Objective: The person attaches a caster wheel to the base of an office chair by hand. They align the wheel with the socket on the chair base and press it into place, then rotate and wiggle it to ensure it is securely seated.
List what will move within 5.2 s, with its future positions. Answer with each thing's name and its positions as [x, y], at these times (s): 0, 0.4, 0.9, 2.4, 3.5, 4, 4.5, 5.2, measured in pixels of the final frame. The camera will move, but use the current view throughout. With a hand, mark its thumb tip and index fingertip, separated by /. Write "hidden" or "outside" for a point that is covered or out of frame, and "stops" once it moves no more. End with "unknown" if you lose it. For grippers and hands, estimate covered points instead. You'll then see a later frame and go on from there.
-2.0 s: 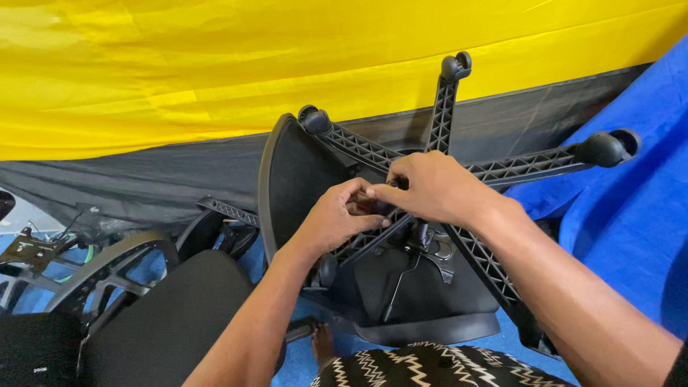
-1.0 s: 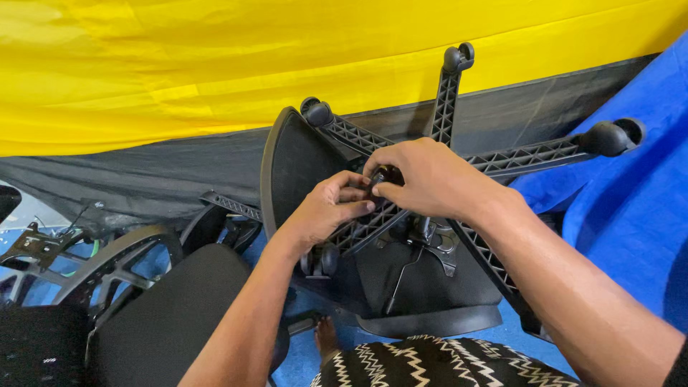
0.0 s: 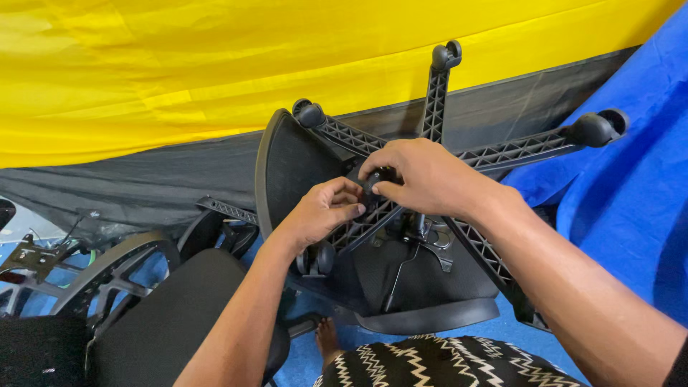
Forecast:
black-handled screwdriver: [375, 184] [373, 175] [363, 175] [370, 180] [375, 190] [374, 186] [372, 188] [379, 176]
left hand: [364, 211]/[364, 196] [368, 203]/[360, 180] [366, 210]/[352, 190] [370, 222]/[361, 201] [375, 217]/[370, 197] [372, 213]/[363, 193] [375, 214]/[373, 210] [369, 204]/[365, 190]
right hand: [377, 190]/[367, 174] [362, 182]/[379, 175] [343, 179]/[375, 176] [357, 186]/[374, 180] [361, 184]/[385, 182] [366, 179]/[390, 177] [366, 182]/[389, 175] [372, 185]/[376, 167]

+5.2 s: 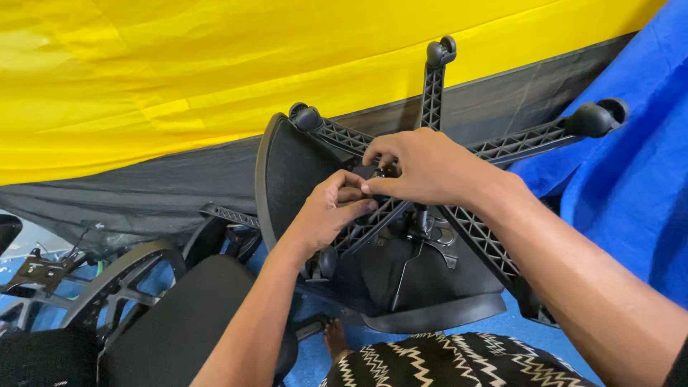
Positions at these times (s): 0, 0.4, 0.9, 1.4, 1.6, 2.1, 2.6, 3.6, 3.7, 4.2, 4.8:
black-handled screwdriver: [380, 175] [373, 184] [369, 188] [370, 178] [371, 177] [373, 178] [370, 180] [353, 179] [364, 185] [366, 181] [367, 178]
left hand: [372, 204]/[367, 189] [369, 207]/[360, 186] [376, 214]/[365, 191] [367, 205]/[352, 171] [375, 215]/[336, 160] [381, 227]/[296, 139] [369, 207]/[356, 169] [366, 200]/[351, 182] [371, 205]/[365, 180] [370, 204]/[364, 186] [374, 207]/[365, 190]
right hand: [373, 185]/[377, 167] [356, 175]/[385, 177] [356, 180]/[393, 187] [380, 187]/[365, 165] [380, 182]/[368, 159] [379, 185]/[367, 162] [383, 184]/[369, 162] [359, 184]/[357, 157] [361, 179]/[362, 167] [372, 191]/[357, 164] [356, 179]/[374, 174]

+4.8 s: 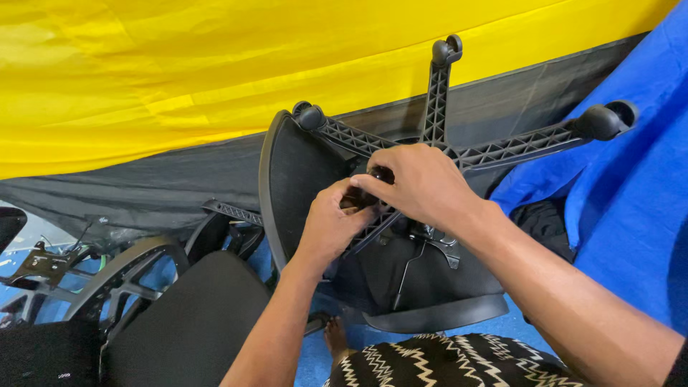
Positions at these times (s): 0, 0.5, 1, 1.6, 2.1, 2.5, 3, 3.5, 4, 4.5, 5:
left hand: [378, 210]/[370, 192] [368, 212]/[364, 194] [361, 209]/[359, 196] [366, 218]/[366, 204] [364, 226]/[365, 205] [359, 224]/[362, 202] [367, 216]/[366, 192] [370, 214]/[370, 190] [370, 223]/[364, 199] [372, 220]/[365, 196] [371, 225]/[368, 204]
right hand: [361, 182]/[379, 176] [361, 186]/[373, 170] [365, 186]/[356, 163] [372, 191]/[359, 170] [366, 185]/[359, 167] [365, 187]/[356, 169] [374, 186]/[369, 175] [366, 179]/[362, 167] [364, 178]/[384, 172] [369, 181]/[387, 175] [366, 185]/[386, 182]

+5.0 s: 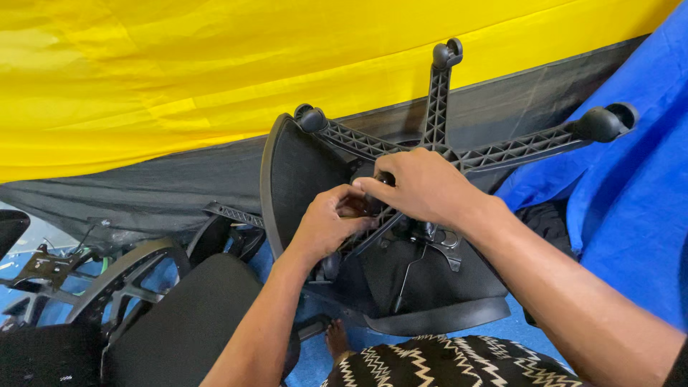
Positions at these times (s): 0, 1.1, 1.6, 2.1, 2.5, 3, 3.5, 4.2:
black-handled screwdriver: [377, 188] [371, 170] [372, 181] [382, 204] [371, 206] [359, 192] [343, 182] [338, 184]
left hand: [370, 225]/[367, 203] [368, 202]/[362, 177] [368, 214]/[362, 192] [377, 223]/[370, 201] [370, 229]/[360, 196] [374, 221]/[360, 189] [350, 204]/[336, 186] [345, 192]/[339, 167]
right hand: [364, 184]/[384, 181] [373, 174]/[366, 152] [374, 190]/[364, 167] [375, 218]/[384, 193] [361, 223]/[375, 195] [353, 205]/[361, 181] [353, 186]/[335, 155] [342, 211]/[333, 195]

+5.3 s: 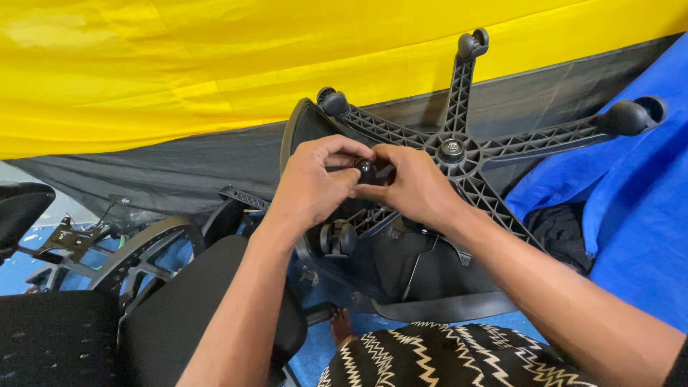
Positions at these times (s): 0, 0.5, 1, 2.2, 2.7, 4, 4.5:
black-handled screwdriver: [364, 171] [368, 170] [360, 172] [367, 175] [376, 177] [395, 165] [503, 147]
left hand: [357, 172]/[369, 154] [376, 180]/[373, 154] [365, 176]/[373, 159] [375, 177]/[371, 162] [377, 186]/[374, 164] [377, 201]/[372, 169] [453, 173]/[454, 155]
right hand: [359, 192]/[366, 169] [359, 198]/[354, 173] [361, 191]/[358, 182] [368, 198]/[377, 187] [366, 200]/[373, 183] [378, 169]/[374, 171] [502, 161]/[504, 134]

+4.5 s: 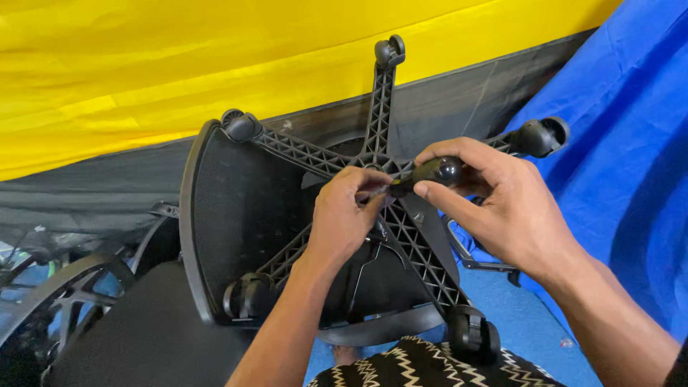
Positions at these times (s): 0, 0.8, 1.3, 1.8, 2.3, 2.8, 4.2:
black-handled screwdriver: [428, 175] [412, 194] [404, 200] [402, 197] [408, 192] [405, 197] [392, 119]
left hand: [386, 197]/[386, 180] [391, 193]/[392, 172] [395, 199]/[394, 172] [395, 200]/[393, 173] [400, 201]/[398, 174] [400, 202]/[400, 173] [408, 136]/[389, 108]
right hand: [425, 196]/[426, 166] [419, 214]/[404, 179] [403, 222]/[387, 188] [388, 216]/[384, 184] [397, 212]/[399, 178] [396, 219]/[399, 186] [380, 124]/[394, 94]

